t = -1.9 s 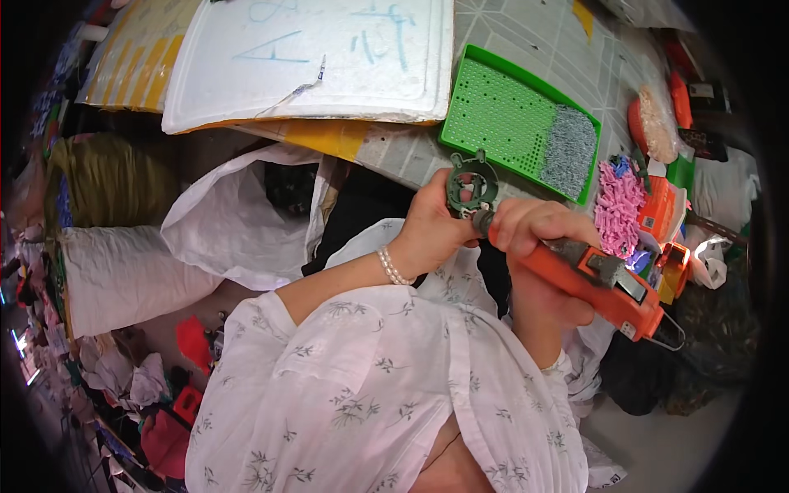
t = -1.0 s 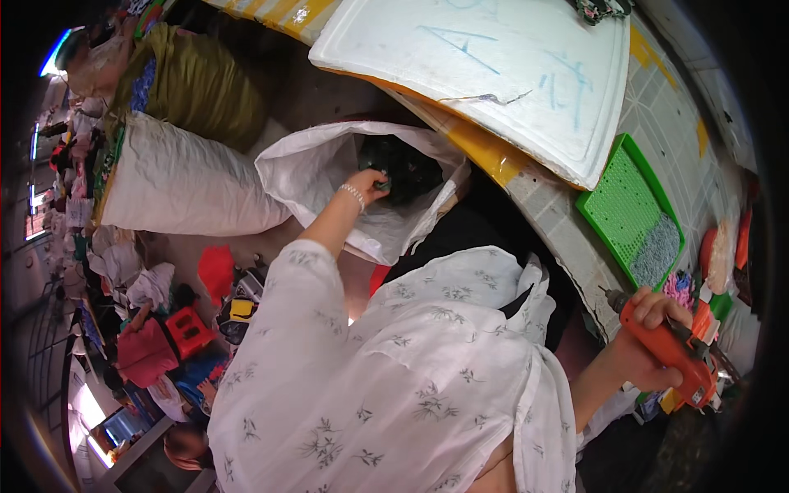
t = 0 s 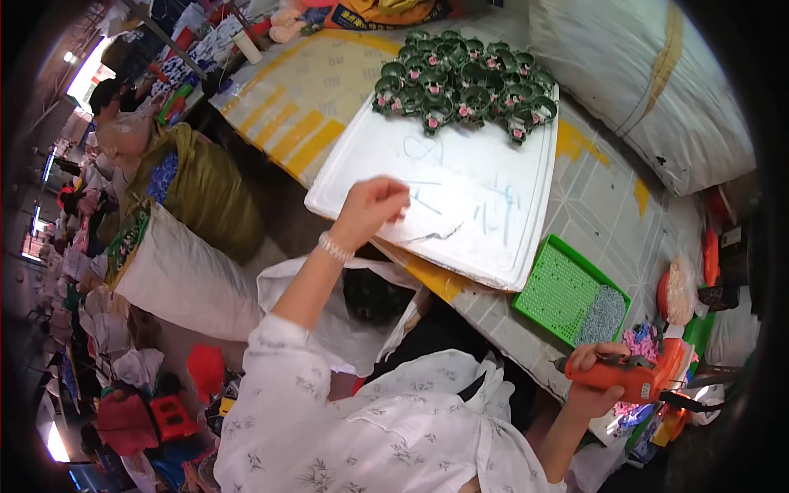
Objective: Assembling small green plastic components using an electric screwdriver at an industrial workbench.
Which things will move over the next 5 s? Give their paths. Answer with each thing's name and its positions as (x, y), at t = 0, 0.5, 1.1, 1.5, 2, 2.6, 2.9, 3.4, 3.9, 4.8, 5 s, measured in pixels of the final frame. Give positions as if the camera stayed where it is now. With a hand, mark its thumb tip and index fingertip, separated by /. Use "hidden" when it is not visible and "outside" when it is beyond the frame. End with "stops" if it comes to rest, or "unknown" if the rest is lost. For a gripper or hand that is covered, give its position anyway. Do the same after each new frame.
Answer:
orange electric screwdriver: (613, 375) (622, 369) (629, 366) (615, 368) (630, 363) (644, 309) (641, 308) (638, 305) (645, 319) (602, 392) (600, 391)
green plastic ring component: hidden hidden hidden (426, 77) (465, 178) (521, 325) (525, 328) (525, 326) (527, 327) stops
left hand: (406, 196)/(407, 193) (446, 86)/(418, 71) (439, 82)/(421, 77) (430, 78)/(417, 78) (467, 199)/(472, 176) (521, 351)/(527, 329) (525, 354)/(531, 329) (524, 353)/(533, 327) (530, 352)/(534, 328) (538, 357)/(539, 327) (536, 357)/(537, 328)
right hand: (622, 396)/(606, 347) (621, 383)/(611, 341) (627, 376)/(618, 334) (618, 381)/(607, 340) (633, 379)/(622, 332) (644, 308)/(632, 286) (642, 307)/(630, 285) (641, 304)/(628, 284) (654, 329)/(636, 291) (602, 433)/(593, 358) (596, 433)/(589, 358)

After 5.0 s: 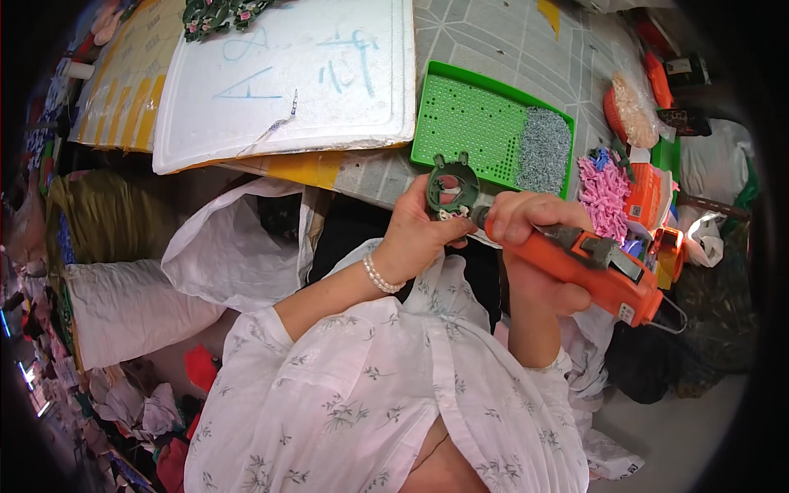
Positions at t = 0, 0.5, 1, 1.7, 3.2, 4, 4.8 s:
orange electric screwdriver: (574, 261) (614, 175) (584, 132) (612, 166) (567, 276) hidden (581, 245)
green plastic ring component: (452, 190) (456, 210) (461, 214) (465, 209) (461, 202) (280, 239) hidden
left hand: (471, 222)/(460, 185) (470, 232)/(466, 210) (475, 240)/(472, 209) (476, 240)/(473, 210) (476, 236)/(465, 200) (279, 226)/(275, 226) (274, 197)/(274, 198)
right hand: (586, 326)/(541, 212) (636, 199)/(586, 131) (591, 130)/(564, 106) (638, 199)/(585, 120) (606, 353)/(556, 237) unknown

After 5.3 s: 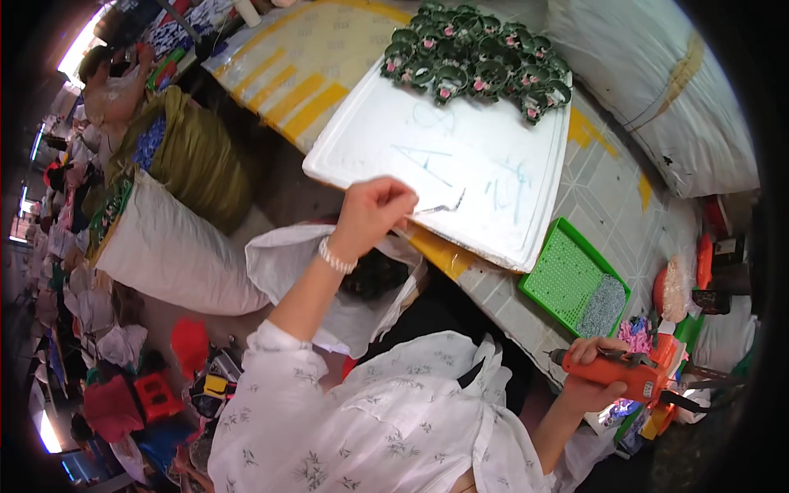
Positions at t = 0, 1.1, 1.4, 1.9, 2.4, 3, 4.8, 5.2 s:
orange electric screwdriver: (613, 372) (615, 377) (628, 381) (654, 336) (645, 303) (640, 300) (609, 383) (621, 388)
green plastic ring component: (419, 74) (423, 97) (440, 128) (439, 143) (538, 290) (551, 319) stops
left hand: (413, 196)/(412, 198) (414, 117)/(397, 89) (419, 147)/(403, 118) (418, 164)/(414, 140) (496, 315)/(502, 284) (517, 345)/(528, 311) (532, 340)/(531, 315) (534, 344)/(534, 321)
right hand: (623, 394)/(607, 341) (616, 396)/(607, 349) (629, 398)/(618, 347) (655, 344)/(639, 306) (649, 299)/(638, 277) (642, 295)/(632, 276) (601, 420)/(601, 346) (621, 430)/(617, 350)

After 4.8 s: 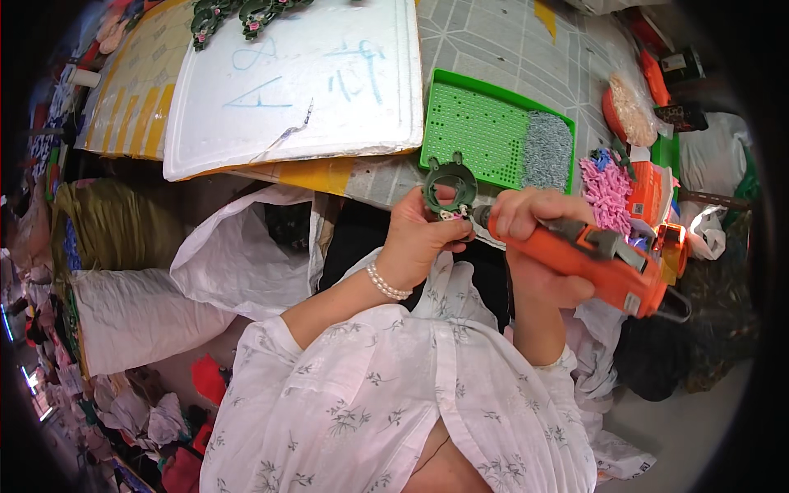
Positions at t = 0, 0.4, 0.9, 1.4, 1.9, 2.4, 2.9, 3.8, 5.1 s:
orange electric screwdriver: (579, 256) (601, 258) (597, 165) (587, 157) (620, 225) (582, 256) (568, 261) (601, 228) (597, 210)
green plastic ring component: (449, 190) (453, 194) (457, 209) (461, 206) (461, 198) (468, 194) (467, 195) (276, 233) hidden
left hand: (468, 224)/(455, 195) (472, 228)/(463, 201) (466, 240)/(464, 208) (469, 238)/(467, 210) (471, 229)/(465, 202) (479, 225)/(469, 200) (480, 225)/(469, 201) (280, 252)/(275, 235) (300, 237)/(297, 234)
right hand: (588, 314)/(547, 205) (624, 320)/(574, 204) (607, 175)/(565, 131) (593, 162)/(558, 128) (647, 279)/(599, 170) (613, 321)/(560, 208) (581, 318)/(532, 216) (645, 267)/(584, 173) (628, 235)/(572, 168)

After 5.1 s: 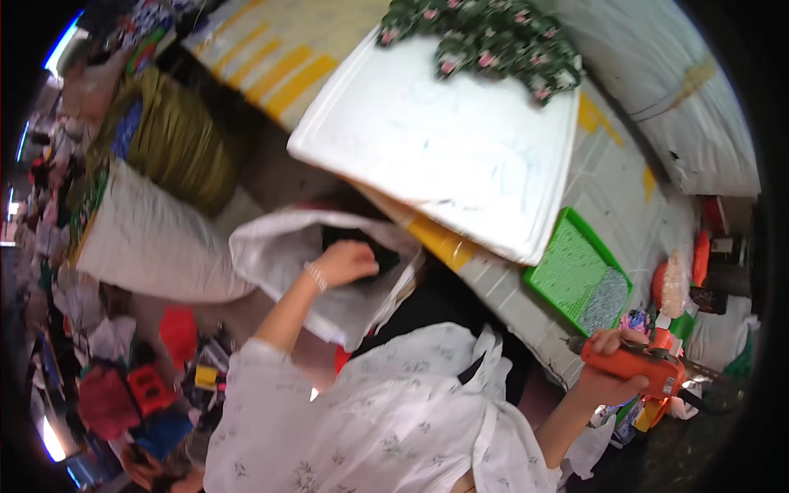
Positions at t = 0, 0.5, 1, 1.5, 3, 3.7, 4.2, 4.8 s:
orange electric screwdriver: (632, 366) (629, 365) (624, 370) (654, 353) (645, 305) (653, 314) (636, 383) (619, 392)
green plastic ring component: (452, 55) (452, 55) (447, 54) (497, 156) (541, 309) (541, 309) (544, 308) (547, 314)
left hand: (375, 271)/(370, 265) (443, 80)/(421, 69) (446, 76)/(426, 57) (485, 191)/(480, 154) (534, 334)/(537, 304) (530, 338)/(538, 304) (536, 337)/(541, 305) (541, 345)/(543, 308)
right hand: (644, 389)/(629, 332) (636, 382)/(625, 333) (627, 386)/(619, 341) (655, 365)/(641, 319) (649, 304)/(636, 279) (658, 317)/(644, 282) (639, 420)/(633, 342) (610, 425)/(610, 349)

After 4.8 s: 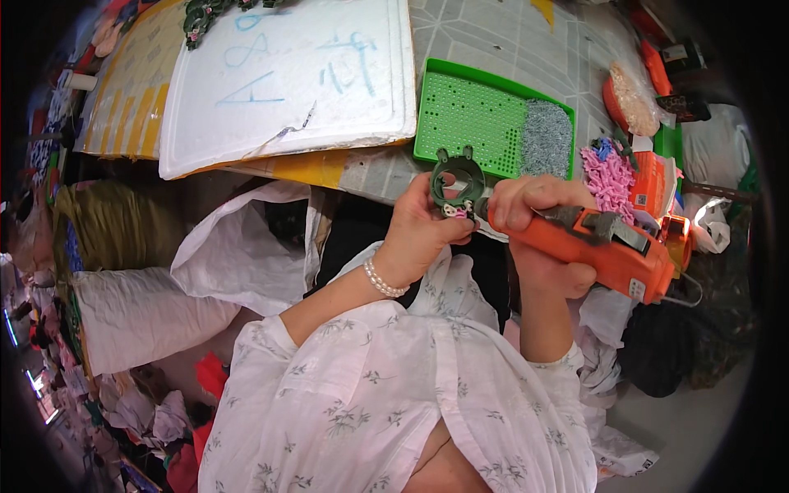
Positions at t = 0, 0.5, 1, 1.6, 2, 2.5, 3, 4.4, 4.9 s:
orange electric screwdriver: (584, 244) (631, 223) (592, 133) (586, 131) (584, 128) (591, 133) (609, 225) (614, 233) (577, 180)
green plastic ring component: (456, 185) (452, 186) (450, 200) (454, 197) (456, 196) (458, 198) (456, 191) (438, 176) (427, 172)
left hand: (471, 223)/(455, 180) (464, 213)/(462, 185) (464, 226)/(459, 203) (464, 227)/(463, 195) (465, 229)/(462, 195) (465, 228)/(461, 197) (468, 223)/(461, 191) (454, 210)/(447, 175) (407, 220)/(462, 167)
right hand: (592, 298)/(539, 188) (664, 290)/(609, 165) (599, 136)/(564, 104) (591, 133)/(559, 105) (588, 127)/(557, 103) (596, 135)/(564, 104) (645, 293)/(584, 167) (629, 281)/(581, 172) (511, 203)/(521, 157)

